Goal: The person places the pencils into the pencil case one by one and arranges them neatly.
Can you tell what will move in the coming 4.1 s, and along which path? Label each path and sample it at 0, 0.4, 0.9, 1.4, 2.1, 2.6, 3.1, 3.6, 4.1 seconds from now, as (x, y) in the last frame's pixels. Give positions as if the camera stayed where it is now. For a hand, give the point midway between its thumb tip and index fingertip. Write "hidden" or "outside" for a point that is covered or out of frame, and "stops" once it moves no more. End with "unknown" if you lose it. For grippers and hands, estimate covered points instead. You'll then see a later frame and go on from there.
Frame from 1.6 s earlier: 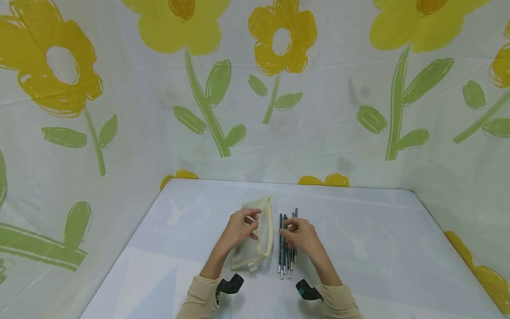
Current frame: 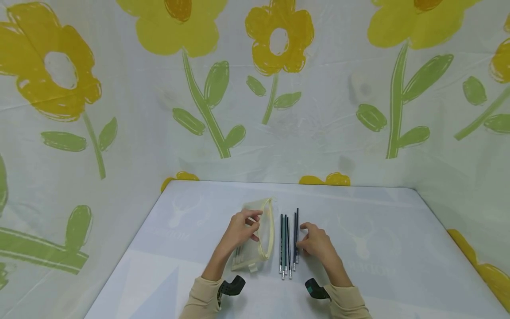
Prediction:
dark striped pencil: (297, 235) (299, 235) (300, 235) (301, 235) (300, 235) (300, 234) (294, 231) (284, 232) (277, 232)
right hand: (299, 237) (301, 236) (300, 236) (300, 237) (298, 237) (300, 235) (293, 233) (283, 235) (276, 236)

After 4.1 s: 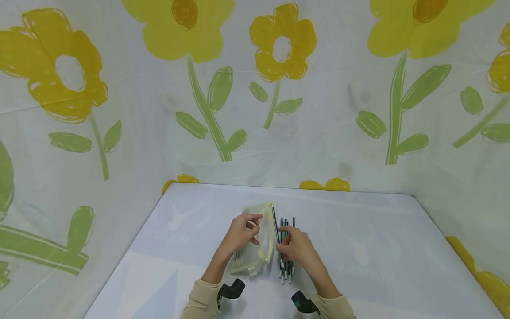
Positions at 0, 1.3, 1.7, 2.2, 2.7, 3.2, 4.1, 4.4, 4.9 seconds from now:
dark striped pencil: (278, 236) (268, 232) hidden hidden hidden hidden hidden hidden hidden
right hand: (276, 240) (265, 232) (263, 232) (266, 237) (278, 241) (286, 239) (294, 242) (300, 242) (299, 242)

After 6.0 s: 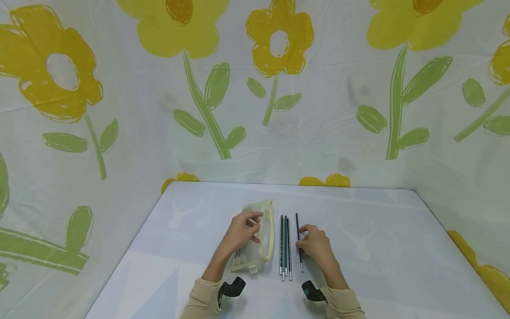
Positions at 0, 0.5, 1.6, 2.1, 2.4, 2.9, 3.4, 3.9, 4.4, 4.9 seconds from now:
dark striped pencil: (299, 242) (299, 242) (291, 238) (283, 237) (280, 236) (274, 234) (271, 230) (268, 230) stops
right hand: (299, 239) (299, 238) (289, 234) (283, 234) (279, 232) (272, 230) (269, 227) (267, 225) stops

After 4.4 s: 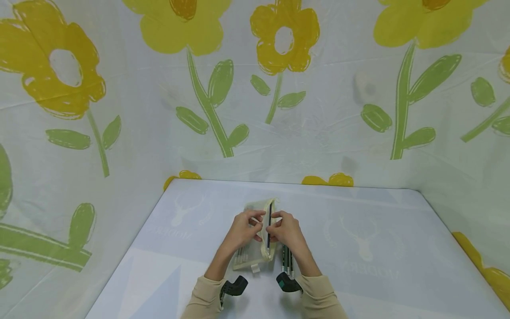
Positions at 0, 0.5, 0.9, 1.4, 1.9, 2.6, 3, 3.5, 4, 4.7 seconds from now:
right hand: (268, 223) (266, 224) (265, 223) (266, 226) (274, 232) (287, 238) (291, 242) stops

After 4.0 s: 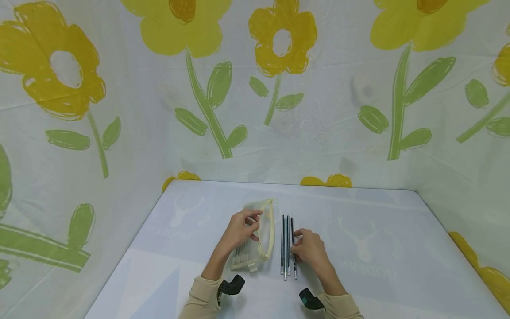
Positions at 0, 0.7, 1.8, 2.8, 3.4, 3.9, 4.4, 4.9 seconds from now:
dark pencil with eraser: (293, 248) (294, 248) (297, 248) (296, 244) (291, 241) (281, 237) (276, 234) (272, 230)
right hand: (294, 244) (292, 243) (295, 241) (293, 237) (289, 235) (280, 232) (273, 229) (270, 225)

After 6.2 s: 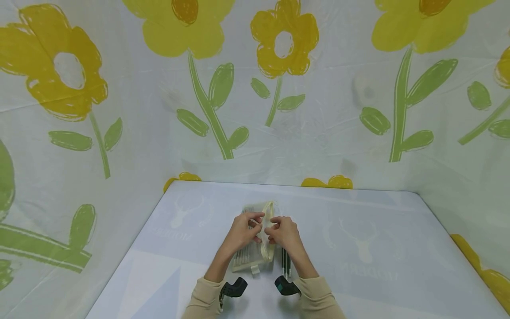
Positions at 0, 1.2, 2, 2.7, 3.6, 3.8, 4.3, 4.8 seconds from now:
right hand: (267, 226) (284, 237) (290, 244) stops

